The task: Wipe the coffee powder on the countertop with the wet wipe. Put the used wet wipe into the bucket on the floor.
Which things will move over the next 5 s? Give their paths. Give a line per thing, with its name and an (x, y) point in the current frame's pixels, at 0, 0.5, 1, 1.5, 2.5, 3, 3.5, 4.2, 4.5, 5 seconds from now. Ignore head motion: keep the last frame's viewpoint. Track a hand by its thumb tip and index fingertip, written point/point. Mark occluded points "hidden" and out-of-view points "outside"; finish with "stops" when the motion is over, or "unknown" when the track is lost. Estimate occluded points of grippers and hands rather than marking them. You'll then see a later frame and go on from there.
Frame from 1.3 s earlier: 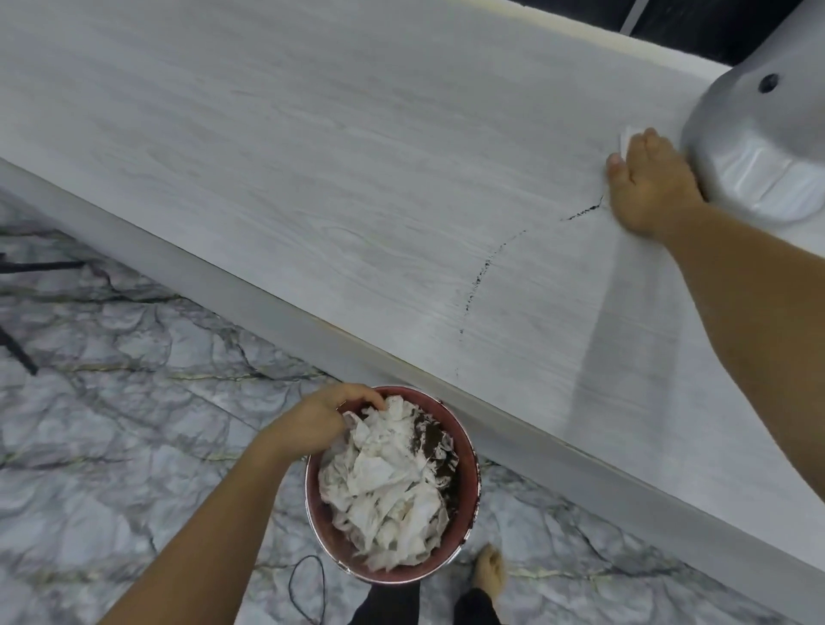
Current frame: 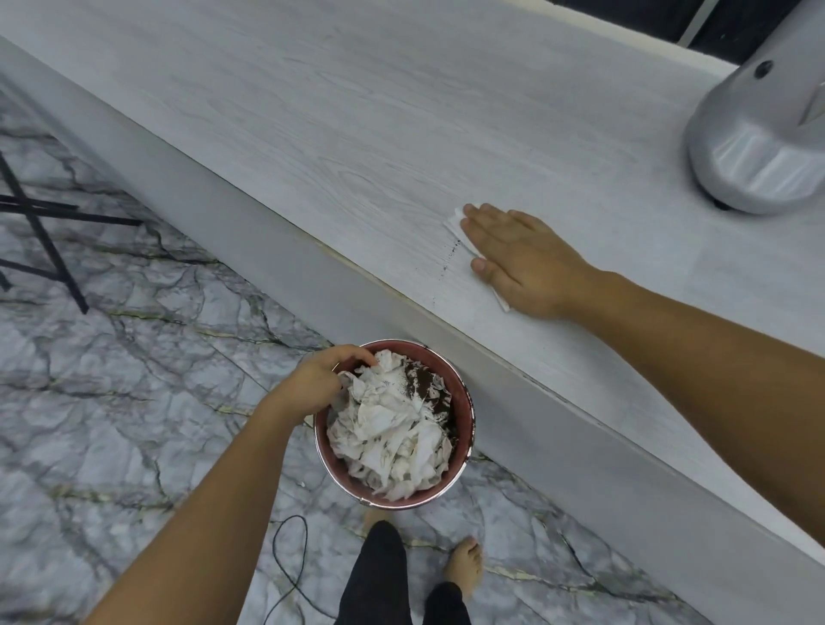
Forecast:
red bucket filled with used tissues: (393, 423) (400, 429) (402, 434) (403, 435) (400, 433) (420, 447) (469, 485) (419, 515) (386, 506) (366, 449)
white wet wipe: (464, 235) (422, 307) (614, 325) (621, 250) hidden hidden hidden (381, 391) stops
left hand: (333, 406)/(375, 367) (336, 404)/(375, 375) (339, 410)/(378, 381) (334, 410)/(377, 379) (330, 403)/(374, 372) (354, 416)/(396, 385) (396, 454)/(445, 423) (365, 518)/(394, 479) (345, 518)/(362, 486) (332, 464)/(338, 431)
right hand: (479, 258)/(468, 218) (446, 346)/(427, 298) (624, 293)/(614, 250) (629, 277)/(638, 234) (502, 245)/(502, 200) (474, 392)/(458, 334) (643, 454)/(628, 403) (560, 549)/(555, 529) (479, 519)/(475, 506) (394, 413)/(395, 405)

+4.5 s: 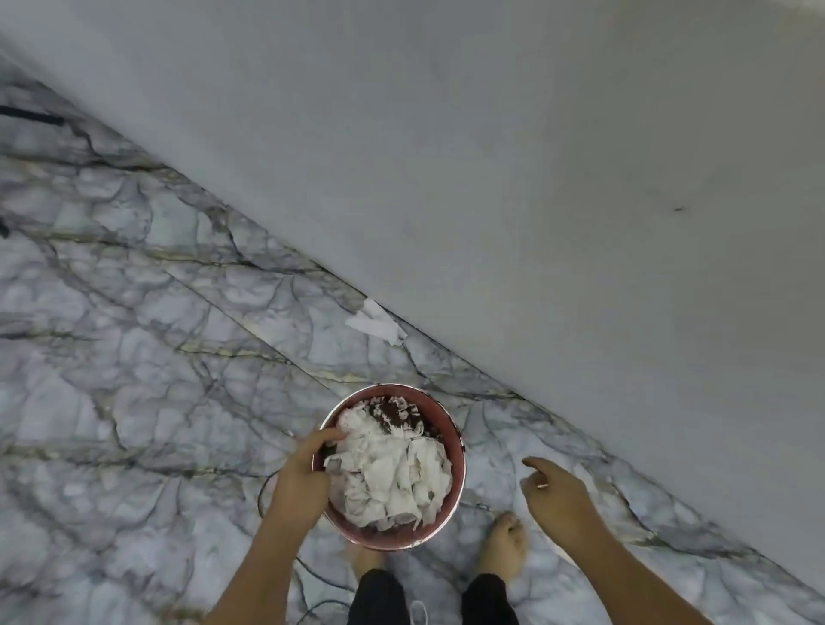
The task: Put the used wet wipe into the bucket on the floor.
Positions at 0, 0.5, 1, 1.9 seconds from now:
red bucket filled with used tissues: (388, 466) (362, 389) (363, 385) (351, 381)
white wet wipe: (375, 322) (375, 322) (387, 317) (357, 390)
left hand: (327, 486)/(350, 439) (318, 409)/(324, 367) (330, 372)/(330, 351) (320, 386)/(319, 369)
right hand: (528, 481)/(520, 462) (397, 344)/(398, 335) (413, 341)/(409, 342) (381, 378)/(370, 373)

